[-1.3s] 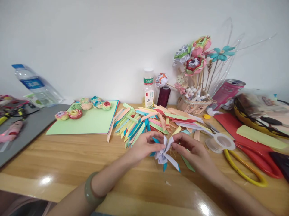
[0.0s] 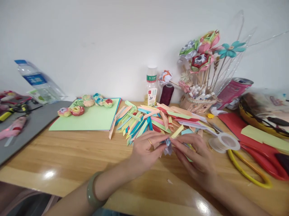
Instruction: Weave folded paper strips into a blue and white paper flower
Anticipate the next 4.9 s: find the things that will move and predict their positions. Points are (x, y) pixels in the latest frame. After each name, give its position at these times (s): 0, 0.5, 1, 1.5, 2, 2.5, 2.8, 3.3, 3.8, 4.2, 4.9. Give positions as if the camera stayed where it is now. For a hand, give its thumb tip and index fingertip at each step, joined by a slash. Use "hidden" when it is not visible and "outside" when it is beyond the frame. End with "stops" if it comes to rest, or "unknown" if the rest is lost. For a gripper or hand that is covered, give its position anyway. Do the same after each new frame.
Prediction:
blue and white paper flower: (168, 146) (170, 149) (171, 153) (172, 159) (167, 158) (166, 158) (168, 157) (166, 158) (168, 157) stops
left hand: (168, 144)/(171, 137) (169, 147)/(171, 143) (173, 151)/(169, 147) (175, 155)/(167, 150) (173, 154)/(165, 148) (172, 152)/(165, 146) (171, 154)/(168, 145) (167, 154)/(166, 148) (168, 153)/(167, 147) (166, 148)/(166, 144) (166, 147)/(166, 146)
right hand: (178, 146)/(170, 139) (177, 147)/(175, 148) (174, 150)/(174, 153) (170, 145)/(172, 149) (167, 149)/(168, 150) (167, 153)/(167, 149) (168, 152)/(167, 148) (166, 152)/(166, 150) (166, 149)/(167, 149) (166, 147)/(168, 148) (168, 146)/(168, 149)

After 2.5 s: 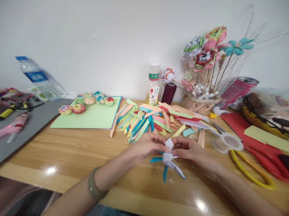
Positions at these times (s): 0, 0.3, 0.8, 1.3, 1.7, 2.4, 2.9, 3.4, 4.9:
blue and white paper flower: (168, 157) (170, 157) (168, 158) (170, 156) (169, 154) (170, 154) (171, 154) (173, 153) (173, 139)
left hand: (174, 152)/(167, 145) (173, 153)/(170, 145) (169, 153)/(168, 148) (170, 152)/(169, 146) (169, 147)/(168, 144) (168, 147)/(168, 145) (168, 146)/(167, 146) (169, 144)/(167, 137) (167, 147)/(172, 148)
right hand: (170, 152)/(169, 149) (170, 152)/(169, 147) (168, 152)/(168, 150) (168, 148)/(168, 148) (168, 146)/(170, 147) (170, 146)/(170, 149) (169, 147)/(169, 150) (176, 146)/(172, 147) (179, 140)/(178, 147)

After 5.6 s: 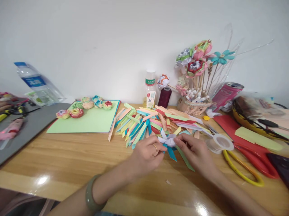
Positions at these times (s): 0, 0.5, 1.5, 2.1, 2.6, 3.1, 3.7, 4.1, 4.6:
blue and white paper flower: (169, 142) (170, 141) (171, 156) (173, 148) (173, 148) (173, 149) (173, 163) (170, 158) (167, 156)
left hand: (162, 149)/(168, 150) (160, 144)/(162, 148) (162, 149)/(167, 153) (169, 150)/(176, 147) (170, 154)/(176, 150) (170, 153)/(176, 150) (174, 157)/(169, 153) (169, 151)/(166, 148) (165, 151)/(164, 145)
right hand: (175, 139)/(177, 147) (189, 129)/(190, 139) (170, 148)/(167, 143) (177, 150)/(173, 146) (178, 153)/(174, 150) (176, 151)/(172, 154) (172, 150)/(173, 153) (169, 150)/(170, 149) (165, 150)/(168, 147)

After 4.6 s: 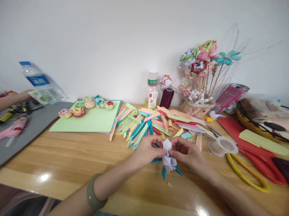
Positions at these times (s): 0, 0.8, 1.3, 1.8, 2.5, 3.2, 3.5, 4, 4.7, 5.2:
blue and white paper flower: (168, 158) (168, 159) (169, 159) (169, 147) (169, 142) (169, 143) (165, 138) (173, 152) (170, 152) (170, 152)
left hand: (167, 153)/(165, 147) (166, 151)/(166, 147) (163, 149)/(165, 149) (167, 145)/(164, 142) (160, 145)/(166, 147) (162, 143)/(162, 146) (159, 137)/(157, 136) (166, 143)/(163, 145) (168, 148)/(166, 143) (167, 149)/(167, 145)
right hand: (167, 151)/(170, 149) (169, 150)/(168, 152) (173, 150)/(170, 150) (178, 149)/(172, 147) (173, 143)/(176, 150) (177, 140)/(177, 148) (197, 130)/(194, 143) (179, 141)/(173, 136) (173, 147)/(171, 145) (173, 148)/(172, 147)

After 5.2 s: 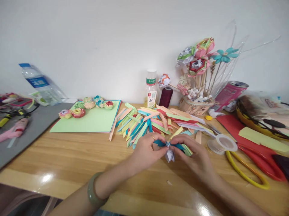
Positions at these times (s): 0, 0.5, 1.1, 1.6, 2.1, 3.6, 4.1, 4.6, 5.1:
blue and white paper flower: (169, 151) (170, 154) (170, 157) (167, 158) (166, 159) (167, 155) (165, 156) (169, 152) (168, 139)
left hand: (166, 147)/(166, 143) (171, 150)/(164, 147) (171, 151)/(166, 149) (169, 153)/(165, 148) (169, 151)/(166, 148) (165, 148)/(164, 147) (162, 141)/(164, 138) (167, 144)/(167, 142) (165, 152)/(170, 152)
right hand: (172, 146)/(171, 146) (172, 147)/(173, 148) (172, 148)/(174, 152) (168, 151)/(171, 149) (167, 151)/(170, 152) (170, 148)/(168, 149) (173, 150)/(172, 154) (178, 148)/(173, 150) (171, 146)/(173, 147)

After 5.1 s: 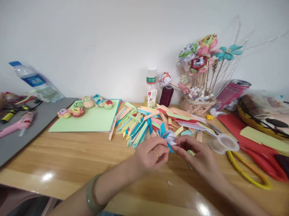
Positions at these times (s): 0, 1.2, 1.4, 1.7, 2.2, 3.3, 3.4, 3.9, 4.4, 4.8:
blue and white paper flower: (169, 139) (171, 145) (172, 145) (176, 149) (170, 146) (171, 148) (171, 148) (164, 155) (164, 153) (166, 155)
left hand: (165, 152)/(171, 153) (164, 145)/(169, 147) (166, 142)/(167, 143) (168, 142)/(165, 141) (158, 127)/(168, 137) (167, 143)/(169, 146) (168, 145)/(167, 144) (171, 141)/(166, 142) (167, 138)/(162, 139) (172, 149)/(170, 149)
right hand: (172, 146)/(174, 147) (176, 143)/(178, 150) (182, 138)/(184, 145) (181, 164)/(170, 138) (175, 150)/(168, 141) (179, 152)/(174, 147) (179, 152)/(174, 148) (178, 162)/(167, 156) (181, 164)/(167, 159) (171, 150)/(170, 151)

